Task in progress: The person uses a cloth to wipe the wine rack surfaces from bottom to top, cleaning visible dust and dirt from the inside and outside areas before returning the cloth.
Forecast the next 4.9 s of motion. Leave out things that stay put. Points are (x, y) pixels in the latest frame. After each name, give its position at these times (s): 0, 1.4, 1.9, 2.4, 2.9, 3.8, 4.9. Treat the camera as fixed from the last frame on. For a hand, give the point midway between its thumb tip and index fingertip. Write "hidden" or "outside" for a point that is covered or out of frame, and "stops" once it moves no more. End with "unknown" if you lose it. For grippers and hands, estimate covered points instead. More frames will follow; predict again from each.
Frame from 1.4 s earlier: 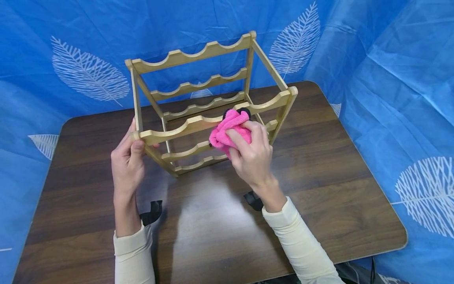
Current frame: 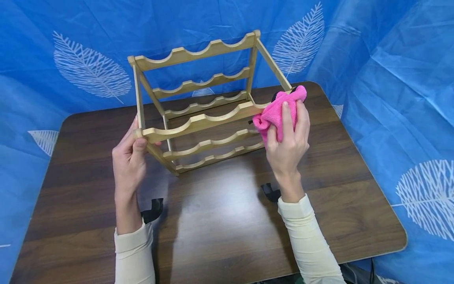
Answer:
pink cloth with black trim: (279, 113) (259, 133) (258, 136) (253, 138) (248, 139) (228, 140) (218, 152)
right hand: (281, 112) (263, 124) (255, 132) (252, 131) (251, 133) (226, 143) (216, 148)

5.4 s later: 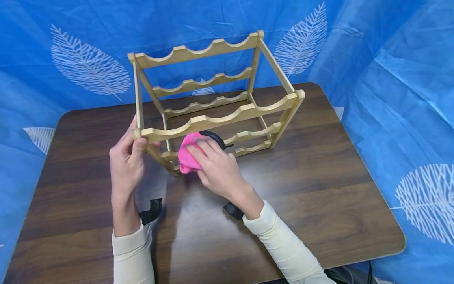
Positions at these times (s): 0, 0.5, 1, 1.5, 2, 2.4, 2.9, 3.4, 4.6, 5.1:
pink cloth with black trim: (196, 151) (185, 157) (177, 158) (178, 156) (191, 152) (204, 149) (225, 144) (237, 142) (263, 136) (239, 167)
right hand: (194, 157) (183, 161) (175, 163) (178, 158) (193, 156) (206, 152) (228, 150) (239, 147) (265, 138) (243, 158)

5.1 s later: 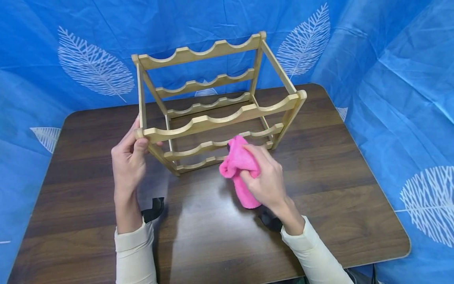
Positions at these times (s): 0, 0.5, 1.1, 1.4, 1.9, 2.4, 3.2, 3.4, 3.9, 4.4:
pink cloth with black trim: (240, 167) (191, 177) (187, 175) (189, 173) (194, 172) (201, 171) (217, 166) (218, 166) (219, 167) (227, 168)
right hand: (245, 158) (190, 172) (185, 172) (188, 172) (193, 173) (202, 172) (217, 167) (219, 167) (220, 166) (229, 167)

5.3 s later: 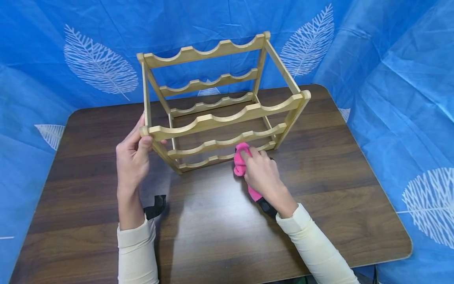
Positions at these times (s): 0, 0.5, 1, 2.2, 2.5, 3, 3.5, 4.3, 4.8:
pink cloth with black trim: (243, 163) (258, 163) (241, 167) (228, 170) (238, 168) (241, 163) (262, 139) (251, 143) (229, 152)
right hand: (248, 160) (262, 159) (241, 166) (229, 173) (240, 167) (246, 163) (267, 137) (254, 146) (233, 155)

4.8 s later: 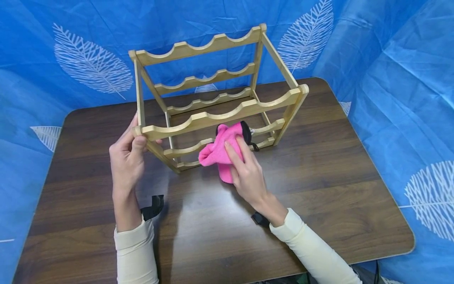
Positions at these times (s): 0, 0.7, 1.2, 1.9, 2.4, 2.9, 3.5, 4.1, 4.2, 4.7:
wooden wine rack: (214, 101) (214, 101) (213, 101) (220, 102) (220, 102) (218, 104) (234, 120) (233, 116) (233, 115) (233, 111)
pink cloth with black trim: (226, 150) (192, 155) (211, 160) (341, 133) (339, 137) (340, 136) (331, 138) (304, 142) (300, 142) (290, 138)
left hand: (149, 133) (149, 132) (148, 130) (222, 142) (217, 117) (194, 121) (180, 115) (183, 98) (184, 97) (178, 118)
right hand: (230, 153) (195, 160) (225, 165) (349, 134) (347, 135) (350, 135) (342, 141) (311, 150) (306, 149) (296, 141)

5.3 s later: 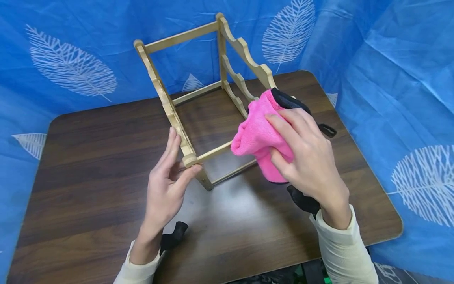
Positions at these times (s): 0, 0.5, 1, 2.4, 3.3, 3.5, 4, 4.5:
wooden wine rack: (214, 106) (211, 105) (209, 106) (207, 106) (208, 106) (206, 106) (202, 109) (202, 113)
pink cloth with black trim: (267, 133) (243, 140) (212, 151) (249, 136) (273, 134) (277, 143) (286, 143) (297, 143)
left hand: (191, 153) (182, 149) (178, 149) (171, 147) (172, 145) (163, 145) (138, 137) (127, 122)
right hand: (272, 134) (249, 137) (211, 151) (253, 137) (281, 130) (285, 137) unknown

